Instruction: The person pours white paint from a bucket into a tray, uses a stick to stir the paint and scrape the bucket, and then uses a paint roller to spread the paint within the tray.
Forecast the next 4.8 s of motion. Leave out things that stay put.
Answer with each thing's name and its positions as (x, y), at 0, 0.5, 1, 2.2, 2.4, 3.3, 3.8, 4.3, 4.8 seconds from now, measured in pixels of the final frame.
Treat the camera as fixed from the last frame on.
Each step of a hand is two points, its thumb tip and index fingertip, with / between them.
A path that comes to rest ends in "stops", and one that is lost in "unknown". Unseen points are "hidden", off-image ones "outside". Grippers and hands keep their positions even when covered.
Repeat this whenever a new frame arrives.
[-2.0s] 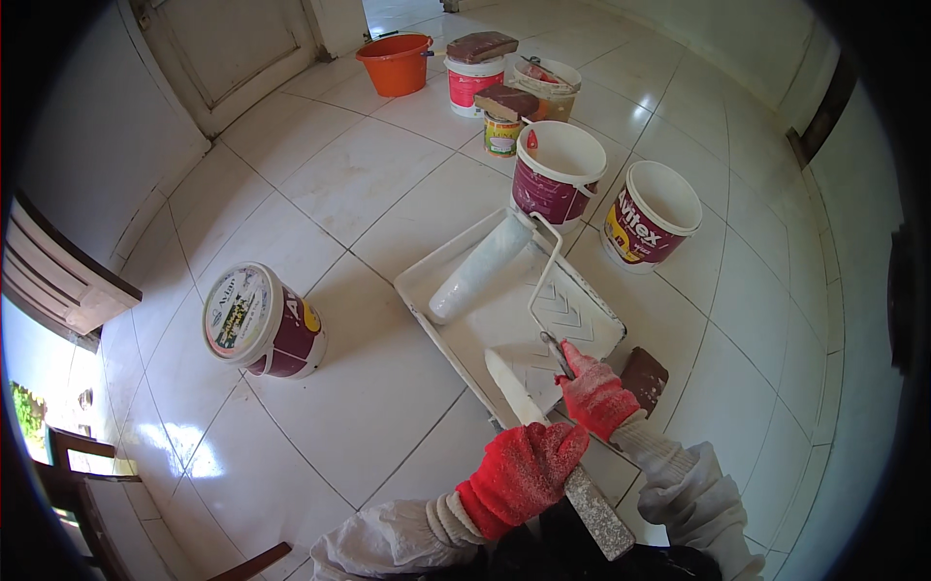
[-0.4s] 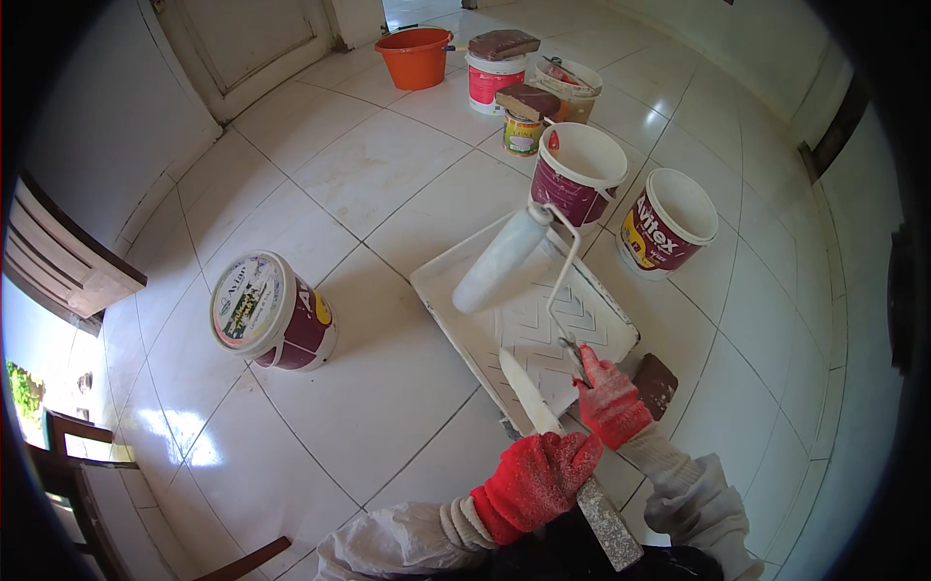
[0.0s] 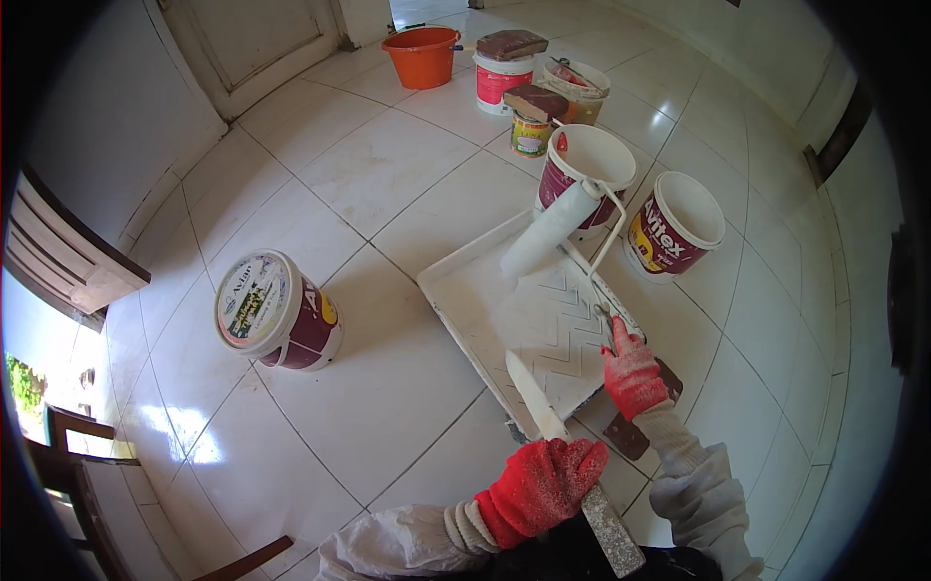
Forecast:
white paint roller with dark handle: (550, 229) (518, 254) (532, 312) (549, 349) stops
paint-coated flat stirring stick: (560, 437) (560, 440) (551, 436) (559, 344) (597, 333) (568, 353) (574, 321) (570, 340) (598, 300)
left hand: (583, 482)/(596, 450) (582, 488)/(600, 451) (571, 487)/(601, 442) (596, 383)/(599, 356) (572, 421)/(573, 398) (557, 438)/(554, 422) (504, 404)/(488, 400) (513, 421)/(499, 414) (278, 372)/(287, 372)
right hand: (604, 351)/(618, 317) (573, 373)/(588, 345) (606, 428)/(610, 399) (613, 424)/(619, 377) (626, 385)/(630, 356) (617, 382)/(619, 360) (615, 369)/(620, 350) (623, 371)/(621, 349) (648, 347)/(655, 331)

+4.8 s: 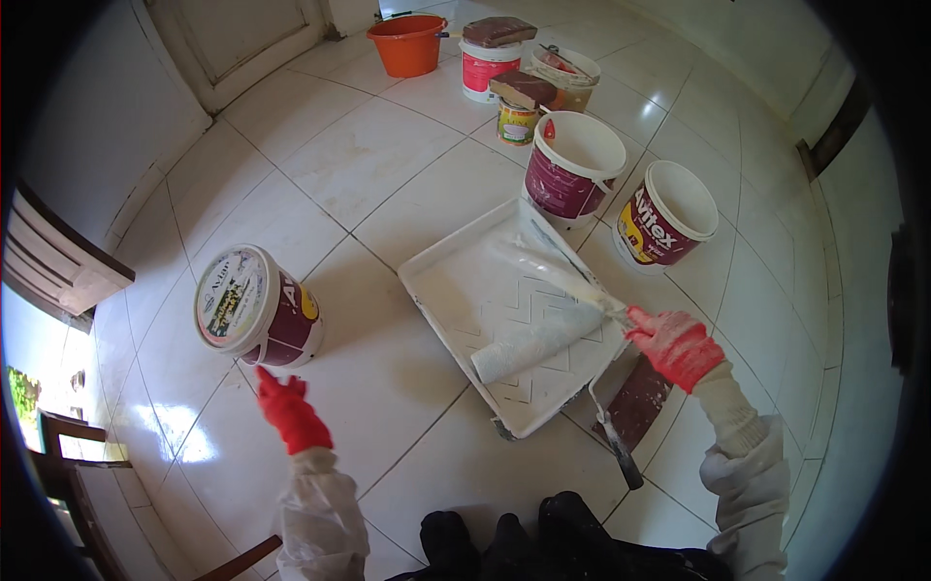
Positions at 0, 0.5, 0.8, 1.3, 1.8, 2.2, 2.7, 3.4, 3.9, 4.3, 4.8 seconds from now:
paint-coated flat stirring stick: (586, 292) (583, 305) (593, 289) (582, 297) (582, 297) (582, 297) (582, 297) (579, 292) (581, 312) (452, 385) (297, 423)
maroon and white bucket of paint: (271, 315) (269, 315) (278, 330) (302, 369) (249, 392) (249, 392) (249, 392) (311, 368) (309, 359) (319, 391) (296, 394)
round white lid with printed top: (233, 296) (236, 298) (258, 315) (310, 353) (277, 357) (380, 504) (407, 502) stops
left hand: (259, 369)/(269, 369) (214, 326)/(230, 341) (248, 350)/(260, 369) (273, 390)/(273, 391) (252, 418)/(238, 399) (352, 532)/(334, 501) (315, 470)/(305, 462) (316, 390)/(301, 387) (319, 373)/(303, 372) (332, 395)/(319, 394) (326, 412)/(317, 412)
right hand: (639, 341)/(645, 324) (643, 344)/(650, 321) (653, 324)/(660, 297) (543, 340)/(525, 321) (373, 372)/(373, 339) (450, 482)/(435, 477) (549, 357)/(548, 331) (633, 332)/(634, 305) (675, 388)/(651, 364) (562, 389)/(530, 361) (426, 498)/(415, 437)

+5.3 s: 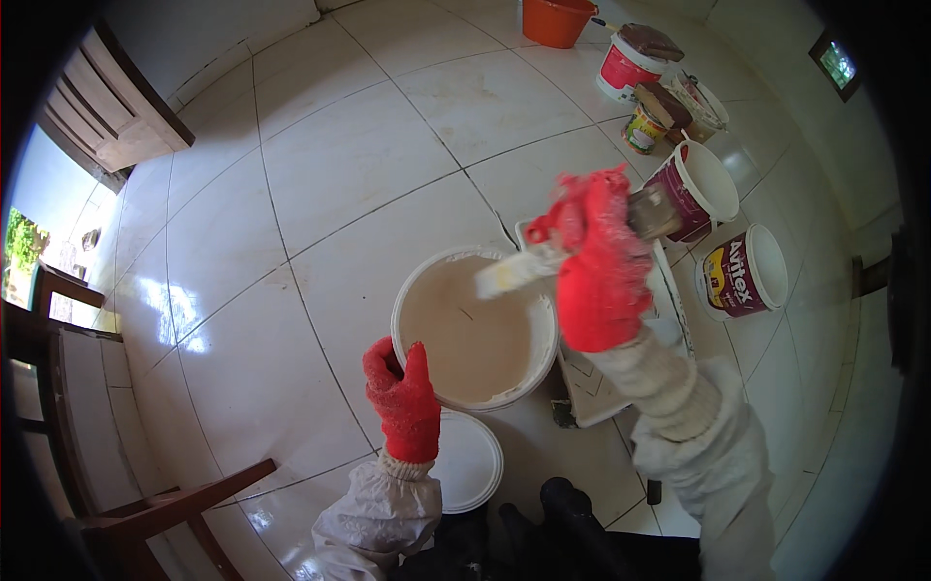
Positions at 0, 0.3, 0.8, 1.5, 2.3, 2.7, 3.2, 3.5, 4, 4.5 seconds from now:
paint-coated flat stirring stick: (524, 267) (533, 310) (524, 254) (515, 251) (627, 290) (680, 278) (663, 310) (613, 317) (653, 282) (650, 301)
maroon and white bucket of paint: (474, 327) (467, 318) (474, 310) (470, 306) (584, 271) (651, 248) (638, 266) (652, 275) (687, 255) (682, 250)
left hand: (415, 346)/(400, 342) (417, 351)/(401, 344) (415, 347)/(397, 341) (414, 348)/(396, 342) (458, 302)/(441, 286) (480, 253)/(468, 236) (477, 248)/(467, 229) (496, 243)/(487, 225) (569, 194)/(573, 176) (595, 182)/(586, 160)
right hand: (595, 172)/(571, 199) (557, 184)/(544, 248) (588, 193)/(572, 249) (590, 222)/(566, 241) (695, 289)/(683, 297) (687, 317)/(680, 290) (688, 367)/(689, 337) (646, 377)/(637, 348) (657, 362)/(653, 317) (652, 360)/(649, 328)

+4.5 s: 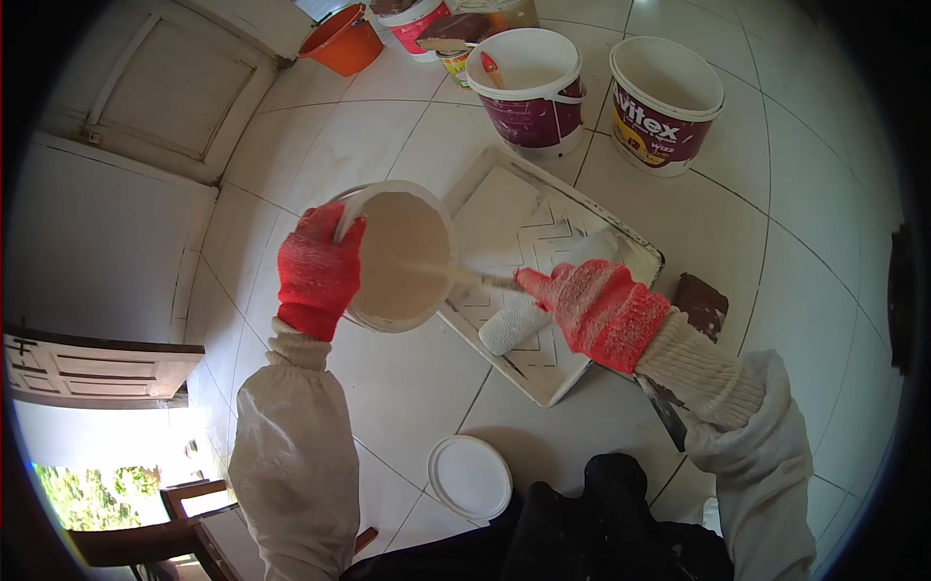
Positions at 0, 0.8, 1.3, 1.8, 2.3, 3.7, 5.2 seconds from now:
paint-coated flat stirring stick: (477, 279) (474, 229) (489, 292) (483, 314) (541, 288) (589, 242) (628, 263)
maroon and white bucket of paint: (386, 257) (396, 261) (398, 264) (401, 259) (391, 238) (394, 242) (395, 248)
left hand: (360, 224)/(347, 212) (396, 229)/(383, 211) (395, 234)/(385, 215) (399, 223)/(385, 208) (367, 198)/(352, 194) (377, 203)/(363, 198) (405, 211)/(387, 201)
right hand: (564, 309)/(535, 282) (574, 292)/(530, 233) (543, 324)/(541, 310) (556, 332)/(536, 322) (652, 340)/(626, 311) (703, 321)/(667, 276) (724, 317)/(710, 301)

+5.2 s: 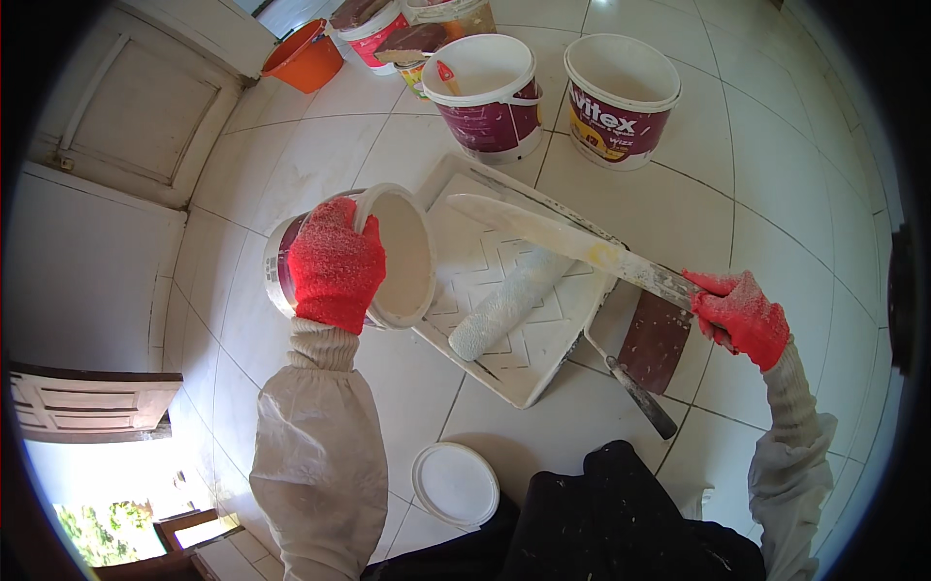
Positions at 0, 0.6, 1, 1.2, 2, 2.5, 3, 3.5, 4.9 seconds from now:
paint-coated flat stirring stick: (596, 253) (497, 246) (442, 274) (442, 303) (500, 313) (575, 262) (552, 245) (552, 236) (506, 273)
maroon and white bucket of paint: (364, 257) (365, 264) (365, 276) (362, 275) (364, 258) (369, 251) (369, 253) (371, 253) (370, 263)
left hand: (372, 219)/(354, 211) (358, 231)/(340, 222) (352, 248)/(337, 232) (357, 247)/(344, 231) (366, 222)/(347, 214) (378, 213)/(357, 204) (379, 215)/(358, 205) (385, 216)/(362, 205) (373, 230)/(354, 218)
right hand: (699, 296)/(683, 283) (587, 270)/(556, 236) (530, 316)/(489, 275) (521, 339)/(496, 303) (602, 346)/(577, 323) (678, 323)/(660, 297) (667, 302)/(630, 266) (665, 291)/(627, 254) (610, 302)/(586, 269)

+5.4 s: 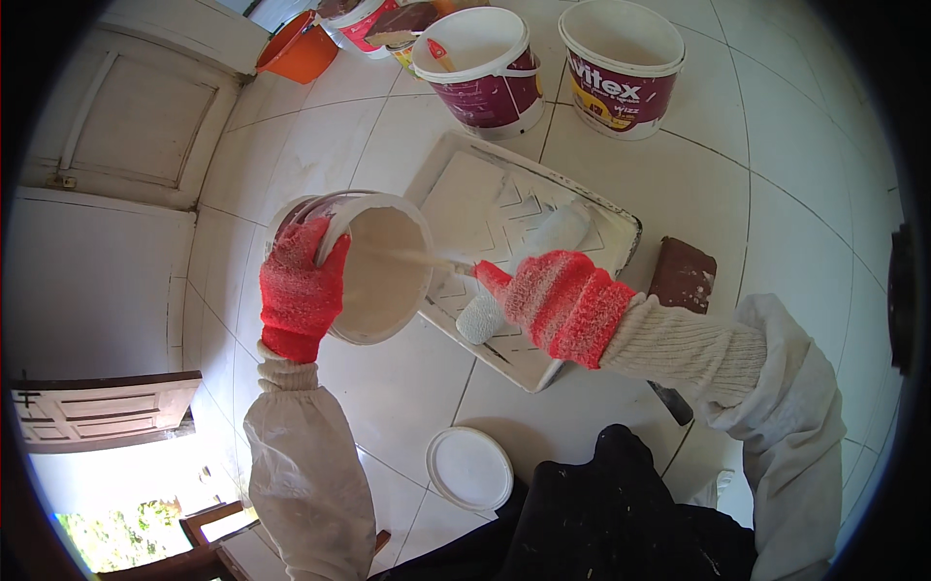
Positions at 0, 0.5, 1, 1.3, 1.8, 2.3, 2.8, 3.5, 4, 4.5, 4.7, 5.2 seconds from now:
paint-coated flat stirring stick: (436, 263) (457, 308) (494, 299) (546, 265) (566, 228) (564, 221) (562, 223) (594, 250) (431, 235) (400, 283) (419, 275) (420, 271)
maroon and white bucket of paint: (361, 267) (365, 260) (365, 242) (366, 237) (366, 238) (367, 238) (368, 239) (370, 241) (362, 264) (355, 270) (348, 269) (356, 268)
left hand: (343, 244)/(330, 225) (370, 231)/(355, 213) (360, 205)/(339, 197) (356, 201)/(335, 191) (361, 200)/(342, 191) (363, 201)/(344, 192) (369, 202)/(344, 190) (374, 205)/(352, 194) (346, 236)/(333, 218) (326, 244)/(312, 229) (310, 246)/(297, 234) (324, 245)/(311, 230)
right hand: (527, 312)/(492, 263) (516, 325)/(503, 322) (604, 334)/(577, 313) (658, 316)/(637, 288) (673, 286)/(647, 245) (688, 292)/(650, 242) (688, 289)/(646, 249) (697, 303)/(676, 279) (522, 286)/(488, 258) (500, 295)/(447, 275) (516, 282)/(465, 260) (520, 292)/(466, 256)

